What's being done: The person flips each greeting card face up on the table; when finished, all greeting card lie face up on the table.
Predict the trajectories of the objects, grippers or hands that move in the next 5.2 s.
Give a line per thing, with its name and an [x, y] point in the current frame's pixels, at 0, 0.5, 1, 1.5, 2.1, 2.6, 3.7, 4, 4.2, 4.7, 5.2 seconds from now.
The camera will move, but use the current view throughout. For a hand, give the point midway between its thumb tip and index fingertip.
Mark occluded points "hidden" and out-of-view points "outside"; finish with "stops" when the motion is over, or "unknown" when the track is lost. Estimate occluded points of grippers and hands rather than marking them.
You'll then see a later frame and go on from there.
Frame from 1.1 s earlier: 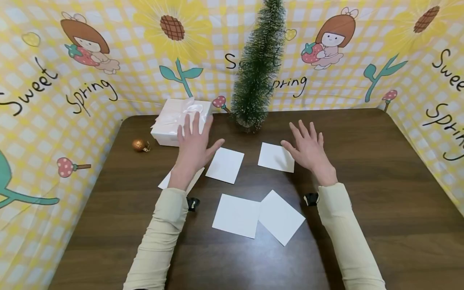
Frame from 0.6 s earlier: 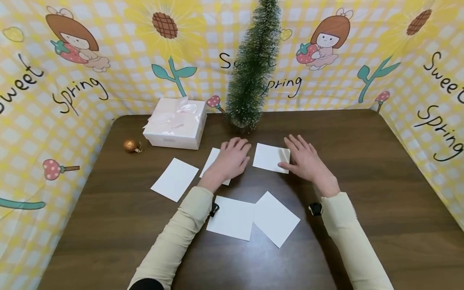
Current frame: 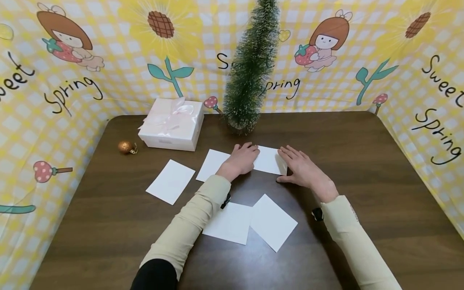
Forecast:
cream greeting card: [270, 160] [270, 159] [270, 152] [267, 153] [267, 147] [266, 138] [262, 143] [265, 147] [264, 139] [261, 145] [260, 150]
left hand: [249, 157] [248, 156] [249, 157] [248, 155] [250, 146] [250, 141] [245, 138] [242, 145] [240, 142] [238, 150] [238, 156]
right hand: [270, 164] [273, 169] [277, 155] [274, 145] [271, 151] [266, 145] [262, 153] [268, 152] [266, 147] [266, 155] [266, 161]

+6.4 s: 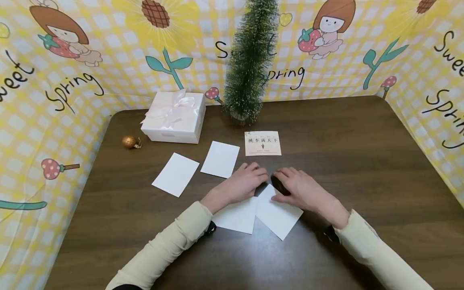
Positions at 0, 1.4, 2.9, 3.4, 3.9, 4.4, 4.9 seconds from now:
cream greeting card: [278, 212] [280, 206] [279, 171] [276, 163] [270, 166] [272, 176] [273, 179]
left hand: [255, 181] [255, 189] [252, 176] [247, 168] [244, 175] [248, 182] [247, 181]
right hand: [265, 184] [280, 219] [283, 168] [280, 166] [280, 170] [283, 180] [284, 184]

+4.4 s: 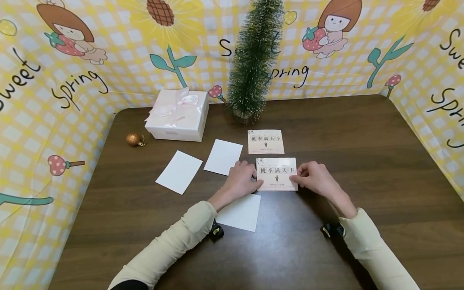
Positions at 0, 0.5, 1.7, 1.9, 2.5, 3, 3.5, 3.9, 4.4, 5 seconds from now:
cream greeting card: [276, 174] [277, 177] [253, 186] stops
dark purple greeting card: [223, 156] [223, 156] [219, 158] [219, 158] [223, 154] [227, 147] [231, 148] [230, 144] [229, 149] [229, 140]
left hand: [251, 180] [250, 180] [205, 150] [205, 150] [203, 153] [209, 153] [210, 155] [212, 150] [210, 152] [210, 147]
right hand: [286, 178] [287, 182] [214, 167] [216, 168] [222, 163] [232, 144] [229, 142] [232, 142] [232, 146] [236, 140]

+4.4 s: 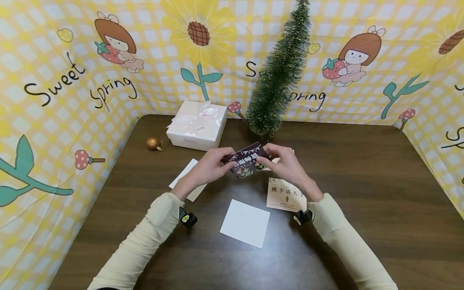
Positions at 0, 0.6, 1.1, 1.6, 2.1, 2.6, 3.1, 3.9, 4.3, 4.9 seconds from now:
dark purple greeting card: [247, 160] [248, 152] [247, 145] [240, 151] [238, 156] [238, 162] stops
left hand: [229, 162] [229, 157] [220, 151] [216, 157] [216, 162] [215, 167] [217, 164] [225, 206] stops
right hand: [250, 158] [255, 153] [253, 154] [247, 160] [245, 167] [245, 171] [243, 170] [251, 229] [248, 228] [247, 236]

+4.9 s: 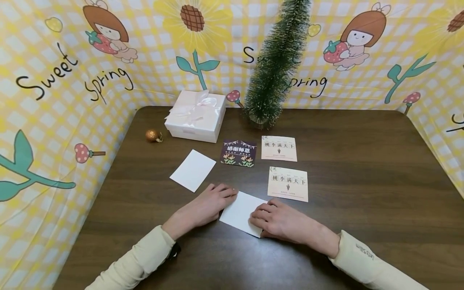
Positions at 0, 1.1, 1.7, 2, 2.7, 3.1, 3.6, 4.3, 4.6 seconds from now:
dark purple greeting card: [244, 213] [242, 181] [238, 175] [236, 184] [235, 189] [232, 190] stops
left hand: [223, 199] [224, 188] [219, 187] [213, 195] [210, 197] [203, 193] [170, 182] [166, 185] [166, 186]
right hand: [247, 226] [253, 178] [250, 182] [246, 191] [247, 197] [235, 190] [200, 163] stops

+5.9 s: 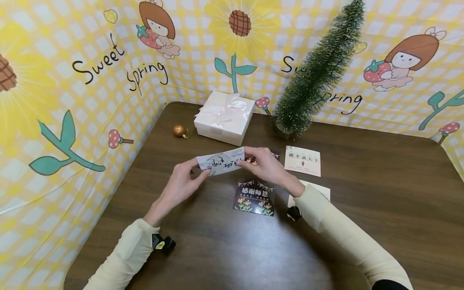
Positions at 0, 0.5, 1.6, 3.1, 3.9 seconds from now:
pale blue calligraphy greeting card: [221, 162] [227, 165] [231, 165] [217, 154] [214, 169]
left hand: [202, 166] [215, 165] [216, 155] [195, 161] [192, 177]
right hand: [229, 161] [232, 163] [235, 170] [229, 163] [225, 175]

